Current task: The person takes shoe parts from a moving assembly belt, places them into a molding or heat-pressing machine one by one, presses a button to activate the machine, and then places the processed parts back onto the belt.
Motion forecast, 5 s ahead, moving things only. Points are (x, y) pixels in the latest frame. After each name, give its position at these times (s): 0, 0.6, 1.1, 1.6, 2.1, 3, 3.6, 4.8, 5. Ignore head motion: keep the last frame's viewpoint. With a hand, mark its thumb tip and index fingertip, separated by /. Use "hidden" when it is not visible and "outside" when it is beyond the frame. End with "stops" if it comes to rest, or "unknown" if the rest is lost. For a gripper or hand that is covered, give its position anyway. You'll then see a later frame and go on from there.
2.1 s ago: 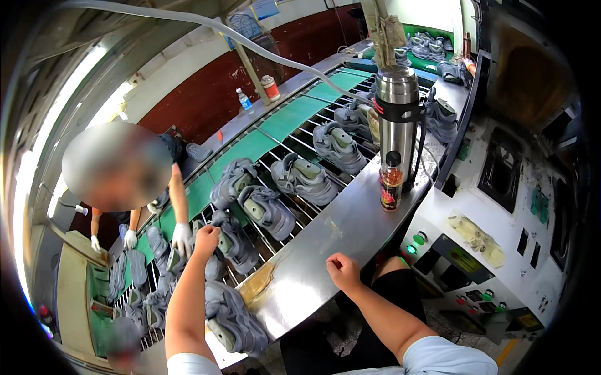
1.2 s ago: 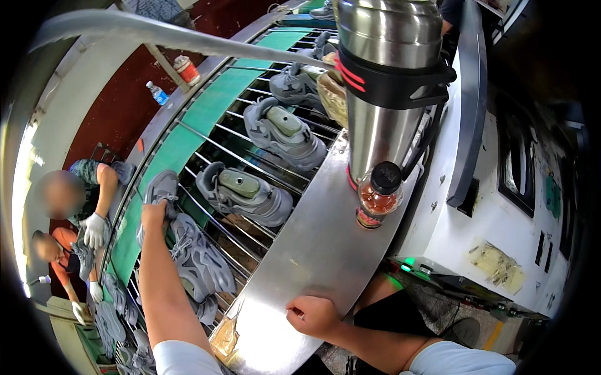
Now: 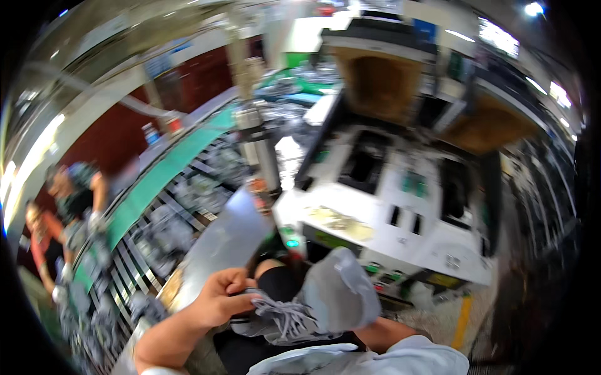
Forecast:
gray sneaker on a green last: (310, 302) (474, 194) (454, 183) (462, 185) stops
gray sneaker on a green last: (148, 309) hidden hidden hidden hidden (156, 320) (140, 283) (141, 264) (146, 260)
left hand: (259, 299)/(229, 292) (328, 298)/(341, 299) (335, 285)/(341, 288) (360, 306)/(353, 305) (368, 288)/(365, 298) (178, 334)/(156, 338) (158, 303)/(140, 304) (157, 276)/(139, 271) (133, 286)/(131, 282)
right hand: (337, 319)/(335, 261) (483, 195)/(497, 176) (456, 170)/(468, 163) (467, 240)/(472, 238) (444, 295)/(441, 300) (275, 339)/(274, 335) (285, 358)/(293, 357) (209, 302)/(211, 301) (195, 312)/(195, 312)

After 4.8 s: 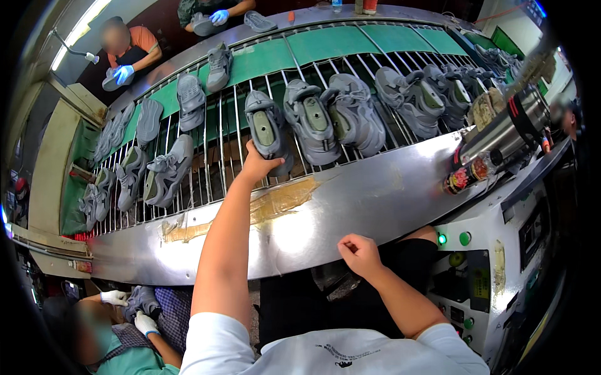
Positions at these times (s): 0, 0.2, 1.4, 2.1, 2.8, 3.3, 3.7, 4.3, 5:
gray sneaker on a green last: hidden hidden hidden hidden hidden hidden hidden (529, 320) (519, 346)
gray sneaker on a green last: (268, 131) (285, 129) stops
gray sneaker on a green last: (169, 171) (169, 171) (141, 169) (507, 285) (543, 233) (560, 235) (555, 257) (555, 257) hidden
left hand: (282, 161)/(257, 138) (236, 152)/(235, 144) (116, 202)/(126, 195) (414, 290)/(421, 285) (282, 226)/(288, 230) (275, 219)/(284, 223) (443, 223)/(450, 229) (299, 238)/(301, 240) (405, 306)/(413, 291)
right hand: (340, 248)/(342, 247) (309, 244)/(311, 245) (307, 253)/(312, 254) (502, 296)/(505, 268) (546, 218)/(556, 232) (535, 236)/(548, 236) unknown

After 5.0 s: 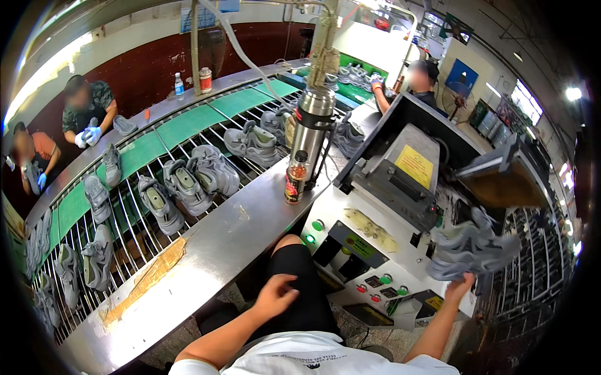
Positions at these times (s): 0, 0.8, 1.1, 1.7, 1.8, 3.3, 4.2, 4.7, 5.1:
gray sneaker on a green last: (472, 251) (163, 298) (150, 261) (140, 215) (138, 215) (144, 215) stops
left hand: (296, 293)/(294, 280) (188, 329)/(162, 327) (169, 281)/(146, 283) (151, 237)/(130, 239) (157, 243)/(133, 245) (155, 263)/(150, 265) stops
right hand: (465, 275)/(470, 263) (233, 302)/(214, 295) (301, 213)/(294, 207) (304, 223)/(300, 218) (304, 223)/(302, 218) (304, 252)/(301, 243) stops

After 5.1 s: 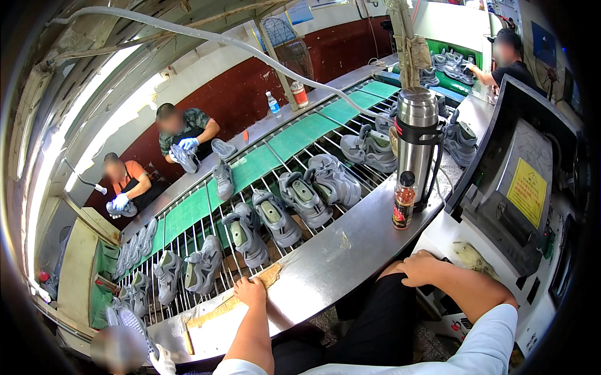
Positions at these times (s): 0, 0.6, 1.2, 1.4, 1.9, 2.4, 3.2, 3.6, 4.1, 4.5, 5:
gray sneaker on a green last: hidden (522, 192) (522, 192) (522, 192) (522, 192) (519, 186) (541, 236) (383, 293) (209, 328) (210, 300) (217, 250)
left hand: (252, 280)/(248, 280) (252, 280)/(246, 280) (251, 282)/(245, 282) (250, 282)/(245, 282) (253, 282)/(248, 282) (251, 284)/(246, 284) (270, 312)/(266, 307) (304, 357)/(277, 335) (231, 351)/(207, 342) (226, 318)/(206, 311) (238, 266)/(215, 260)
right hand: (405, 281)/(405, 270) (406, 282)/(405, 271) (406, 282)/(403, 270) (405, 283)/(402, 271) (442, 208)/(441, 199) (519, 167)/(534, 164) (549, 259)/(553, 246) (416, 294)/(398, 269) (293, 368)/(284, 360) (460, 257)/(459, 254) (434, 278)/(434, 276)

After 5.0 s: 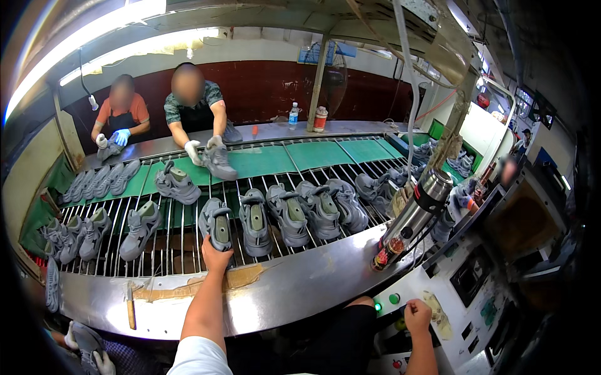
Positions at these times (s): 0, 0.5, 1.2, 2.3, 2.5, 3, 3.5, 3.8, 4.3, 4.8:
gray sneaker on a green last: (217, 226) (211, 228) (239, 224) stops
gray sneaker on a green last: (177, 184) (177, 184) (177, 184) (178, 185) (184, 228) (431, 341) (505, 344) (526, 334) (515, 333) (518, 336)
left hand: (231, 249)/(209, 234) (216, 239)/(203, 230) (206, 212)/(184, 205) (156, 215)/(164, 210) (159, 269)/(168, 258) (290, 341)/(309, 308) (293, 280)/(295, 279) (303, 290)/(305, 292) (321, 292)/(319, 296) outside
right hand: (409, 307)/(409, 305) (350, 303)/(350, 301) (290, 287)/(294, 287) (286, 288)/(291, 288) (281, 287)/(284, 282) (377, 326)/(374, 294) (500, 354)/(515, 345) unknown

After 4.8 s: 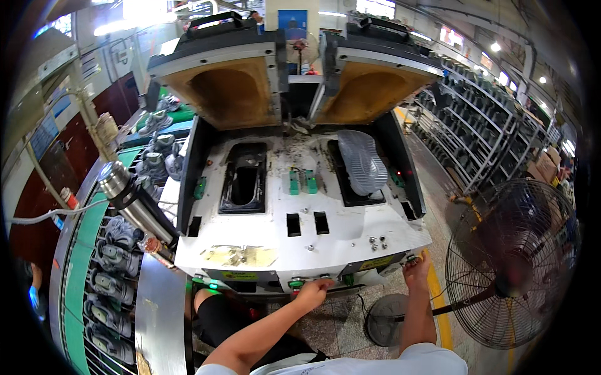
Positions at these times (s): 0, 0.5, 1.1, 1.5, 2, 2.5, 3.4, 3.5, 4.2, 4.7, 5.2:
left hand: (328, 289)/(331, 287) (173, 335)/(174, 336) (142, 361)/(138, 359) (143, 361)/(138, 359) (162, 341)/(165, 346) (237, 366)/(235, 370) (177, 334)/(177, 333) (179, 328)/(178, 327) (201, 329)/(201, 328) (202, 330)/(202, 330) (206, 331)/(206, 330)
right hand: (423, 254)/(419, 261) (245, 266)/(246, 263) (262, 160)/(266, 156) (260, 164)/(264, 157) (208, 297)/(205, 296) outside (194, 363)/(191, 347) (189, 360)/(189, 354) (202, 355)/(203, 357) stops

